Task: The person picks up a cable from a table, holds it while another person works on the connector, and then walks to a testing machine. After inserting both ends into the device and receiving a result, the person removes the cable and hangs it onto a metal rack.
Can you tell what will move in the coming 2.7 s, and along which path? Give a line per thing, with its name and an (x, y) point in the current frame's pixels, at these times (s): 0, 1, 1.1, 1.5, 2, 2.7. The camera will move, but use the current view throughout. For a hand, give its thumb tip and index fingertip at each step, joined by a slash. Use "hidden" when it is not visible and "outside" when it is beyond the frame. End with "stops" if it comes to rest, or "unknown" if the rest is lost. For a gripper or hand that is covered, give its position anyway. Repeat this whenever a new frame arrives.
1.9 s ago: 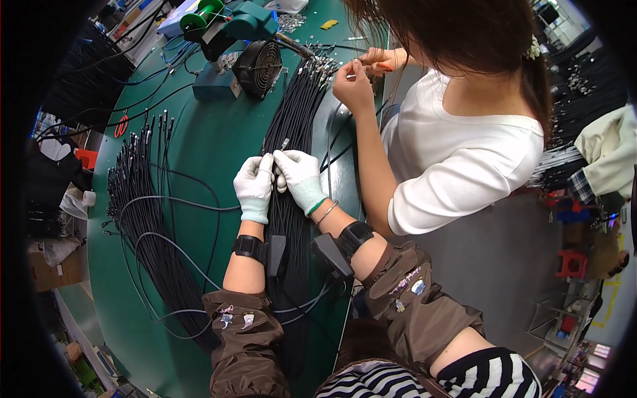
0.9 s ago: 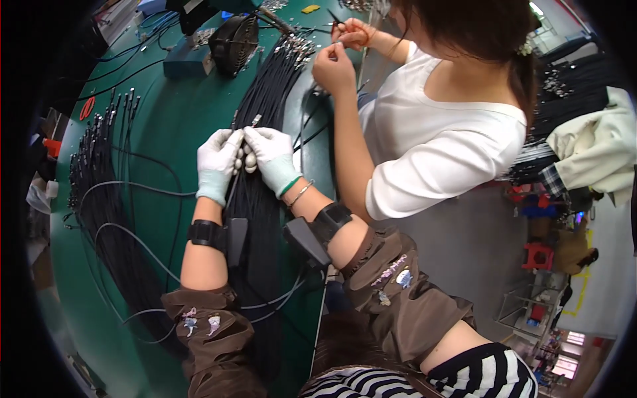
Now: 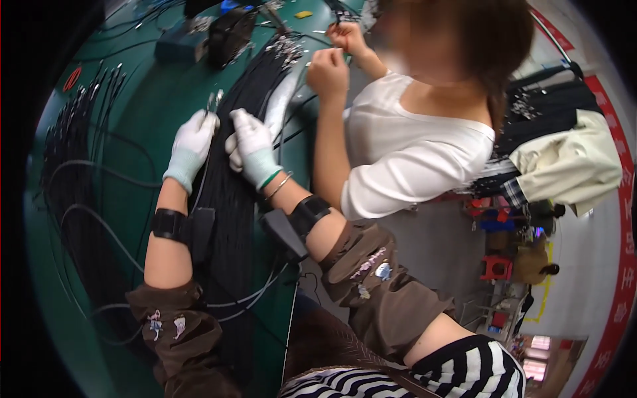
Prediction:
left hand: (213, 113)/(215, 127) (187, 126)/(183, 130) (188, 126)/(183, 130) (190, 131)/(184, 137) stops
right hand: (240, 114)/(226, 125) (244, 119)/(235, 123) (243, 121)/(230, 130) (237, 135)/(222, 152) (238, 138)/(224, 156) (236, 141)/(223, 158)

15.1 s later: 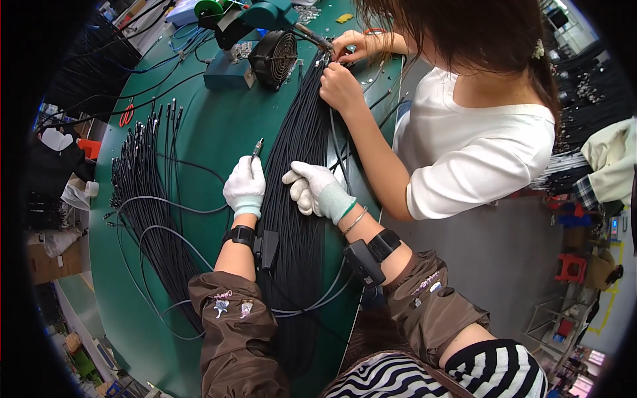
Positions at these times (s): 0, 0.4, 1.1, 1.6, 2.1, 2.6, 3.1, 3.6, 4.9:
pair of gray cables with metal connectors: (155, 227) (155, 227) (155, 226) (159, 224) (161, 215) (163, 210) (163, 213) (161, 218) (153, 230)
right hand: (297, 164)/(290, 180) (297, 163)/(289, 181) (297, 163)/(289, 181) (295, 166)/(288, 184) (294, 177)/(288, 195) (289, 166)/(274, 179) (344, 211)/(337, 221) (316, 216)/(315, 231) (305, 192)/(308, 210)

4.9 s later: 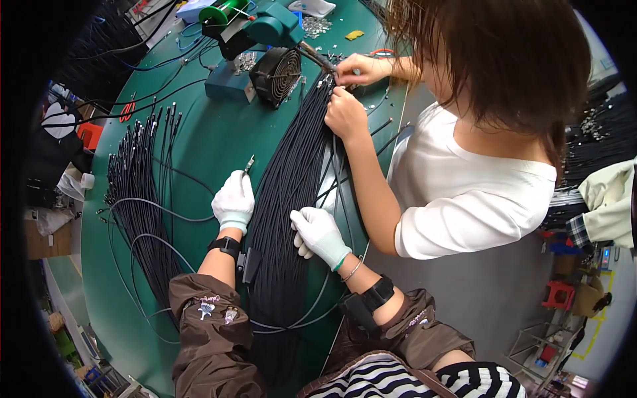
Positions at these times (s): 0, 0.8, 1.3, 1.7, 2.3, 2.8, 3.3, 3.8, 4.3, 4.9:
pair of gray cables with metal connectors: (145, 235) hidden hidden (149, 236) (146, 244) (145, 278) outside outside outside (553, 337)
right hand: (295, 215)/(297, 232) (294, 217)/(296, 234) (293, 218)/(295, 235) (298, 238)/(300, 243) (325, 244)/(341, 209) (327, 197)/(334, 171) (319, 305)/(317, 303) (498, 365)/(492, 364) (543, 382)/(541, 377) (537, 361)/(532, 360)

